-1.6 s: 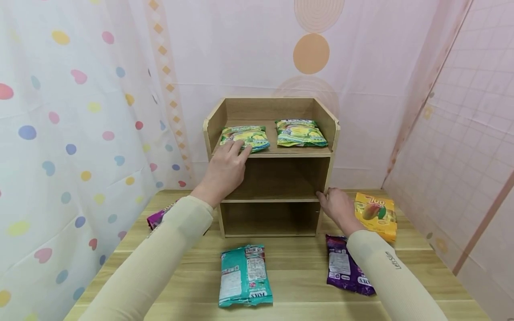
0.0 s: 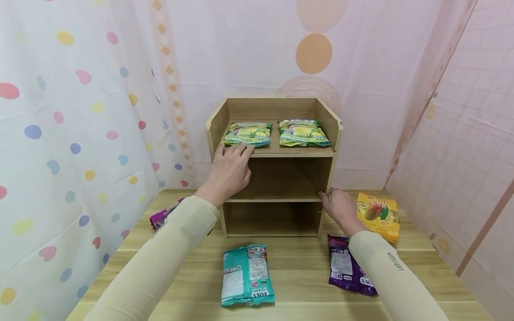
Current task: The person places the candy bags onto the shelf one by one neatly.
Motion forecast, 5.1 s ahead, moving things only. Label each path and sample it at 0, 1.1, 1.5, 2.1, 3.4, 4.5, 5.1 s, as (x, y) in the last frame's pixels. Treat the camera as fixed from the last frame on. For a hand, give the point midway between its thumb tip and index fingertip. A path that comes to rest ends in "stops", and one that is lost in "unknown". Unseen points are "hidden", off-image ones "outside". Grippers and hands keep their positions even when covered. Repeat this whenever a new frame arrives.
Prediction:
teal Fox's mint candy bag: (247, 276) (247, 276) (247, 276) (247, 276) (251, 267) (258, 265) (261, 265)
left hand: (239, 155) (238, 177) (234, 217) (232, 261) (239, 276) (241, 265) (242, 263)

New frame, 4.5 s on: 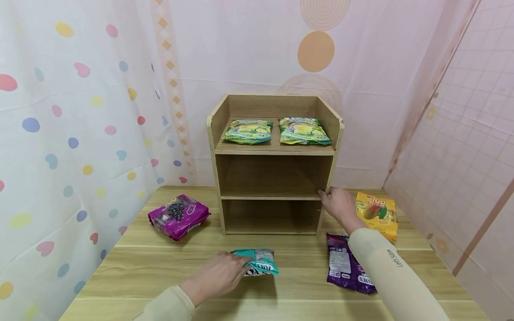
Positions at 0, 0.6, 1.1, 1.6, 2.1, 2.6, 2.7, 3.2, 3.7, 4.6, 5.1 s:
teal Fox's mint candy bag: (256, 262) (260, 263) (262, 263) (260, 255) (259, 259) (261, 271) (261, 272) (265, 270) (269, 271) (273, 273) (274, 273)
left hand: (240, 263) (241, 260) (242, 260) (246, 237) (238, 230) (229, 249) (228, 257) (231, 267) (240, 270) (246, 263) (248, 260)

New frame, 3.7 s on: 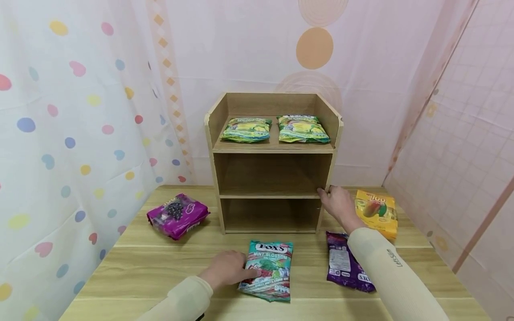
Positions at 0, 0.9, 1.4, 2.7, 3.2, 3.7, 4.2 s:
teal Fox's mint candy bag: (268, 270) (273, 271) (273, 272) (275, 227) (262, 199) (254, 185) (249, 180)
left hand: (240, 269) (245, 262) (248, 259) (244, 223) (233, 200) (226, 187) (223, 181)

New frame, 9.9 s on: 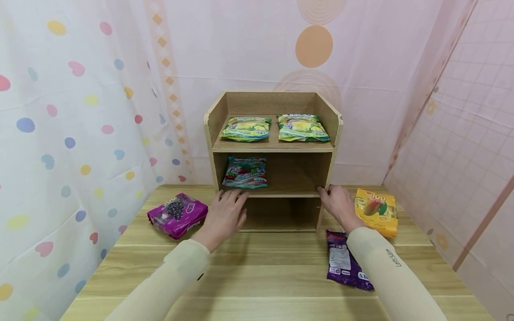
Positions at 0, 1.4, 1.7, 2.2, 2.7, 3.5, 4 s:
left hand: (236, 200) (208, 202) (208, 196) stops
right hand: (310, 193) (310, 194) (311, 194) (311, 194) (312, 195) (313, 206) (327, 236)

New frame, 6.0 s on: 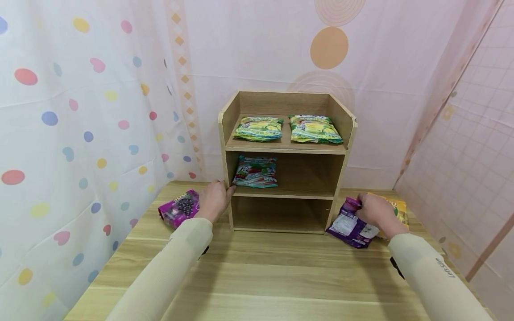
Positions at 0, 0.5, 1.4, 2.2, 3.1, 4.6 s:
purple Fox's berries candy bag: (353, 224) (351, 233) hidden (322, 259) (323, 259) (304, 244)
right hand: (347, 212) (336, 230) unknown

